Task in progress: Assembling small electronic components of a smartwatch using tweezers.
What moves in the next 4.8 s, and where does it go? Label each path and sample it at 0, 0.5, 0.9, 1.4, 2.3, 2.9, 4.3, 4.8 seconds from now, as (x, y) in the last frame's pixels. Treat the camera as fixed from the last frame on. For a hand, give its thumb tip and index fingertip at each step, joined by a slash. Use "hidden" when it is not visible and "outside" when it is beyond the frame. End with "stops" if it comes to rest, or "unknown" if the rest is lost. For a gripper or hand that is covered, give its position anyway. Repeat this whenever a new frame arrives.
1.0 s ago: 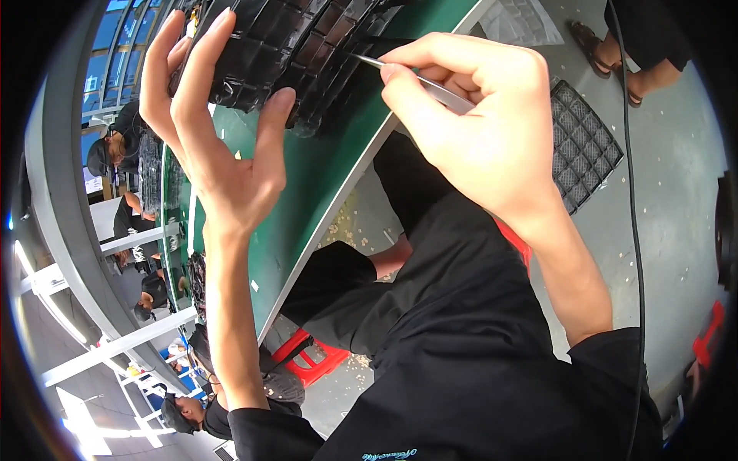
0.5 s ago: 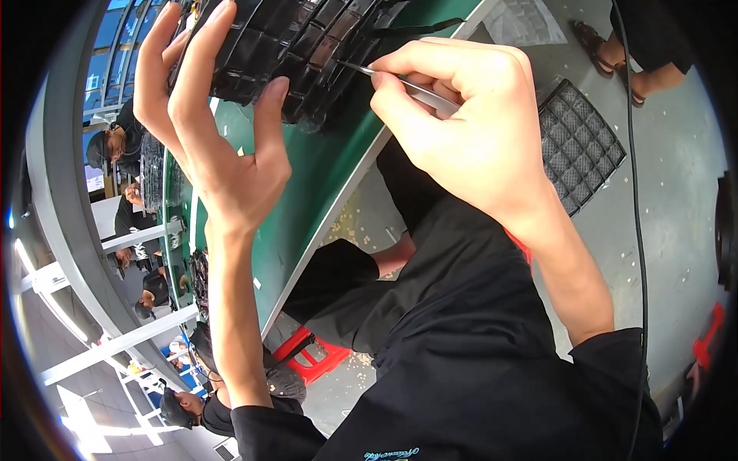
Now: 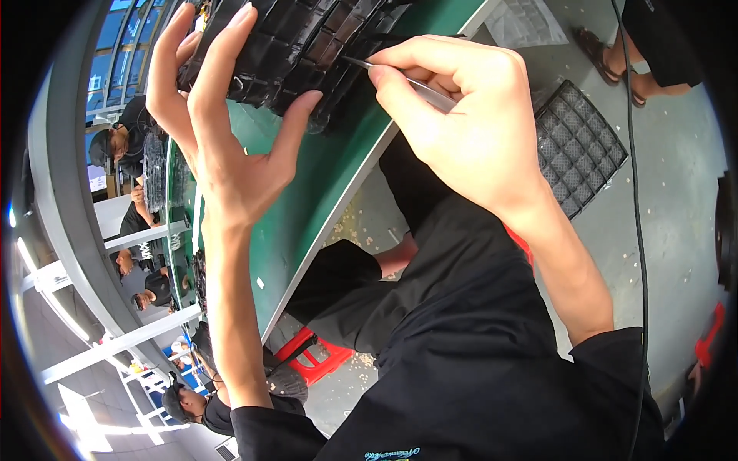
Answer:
metal tweezers: (406, 83) (415, 92) (418, 91) (404, 88) (375, 60) (371, 67) (384, 24) (362, 33)
black plastic compartment trays: (283, 48) (265, 45) (271, 42) (268, 44) (235, 2) outside outside outside
left hand: (304, 84)/(253, 2) (284, 70)/(234, 1) (284, 70)/(238, 1) (287, 73)/(202, 11) (261, 71)/(161, 25) (257, 75)/(171, 28) (269, 90)/(208, 32) (279, 94)/(210, 36)
right hand: (379, 78)/(373, 67) (394, 89)/(390, 78) (399, 86)/(393, 77) (386, 84)/(379, 72) (355, 59)/(350, 45) (353, 64)/(353, 63) (392, 36)/(387, 31) (359, 45)/(353, 33)

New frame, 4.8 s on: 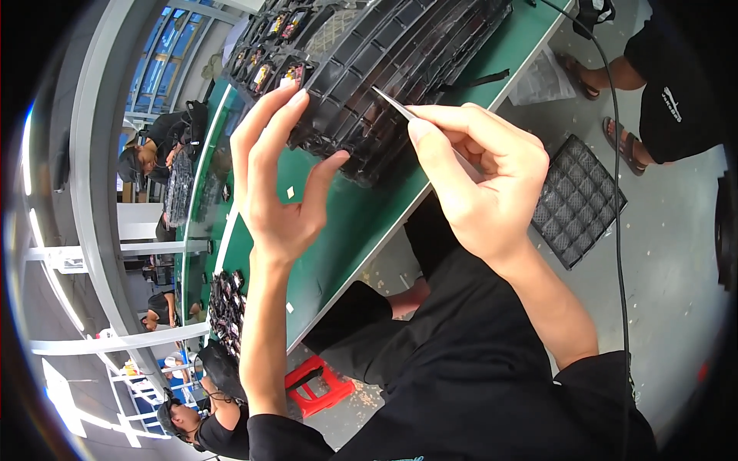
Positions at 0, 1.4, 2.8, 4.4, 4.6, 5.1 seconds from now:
metal tweezers: (415, 119) (478, 147) (318, 228) (304, 239) stops
black plastic compartment trays: (346, 63) (316, 24) (315, 54) stops
open smartwatch case with red circuit board: hidden hidden (278, 247) (293, 254) (293, 254) (288, 259)
left hand: (340, 150)/(299, 95) (252, 62)/(237, 71) (292, 269)/(264, 227) (301, 276)/(286, 243) (300, 276)/(287, 244) (291, 287)/(287, 248)
right hand: (412, 128)/(409, 117) (480, 157)/(471, 146) (319, 231)/(314, 224) (315, 240)/(293, 233) (316, 240)/(293, 234) (309, 243)/(298, 238)

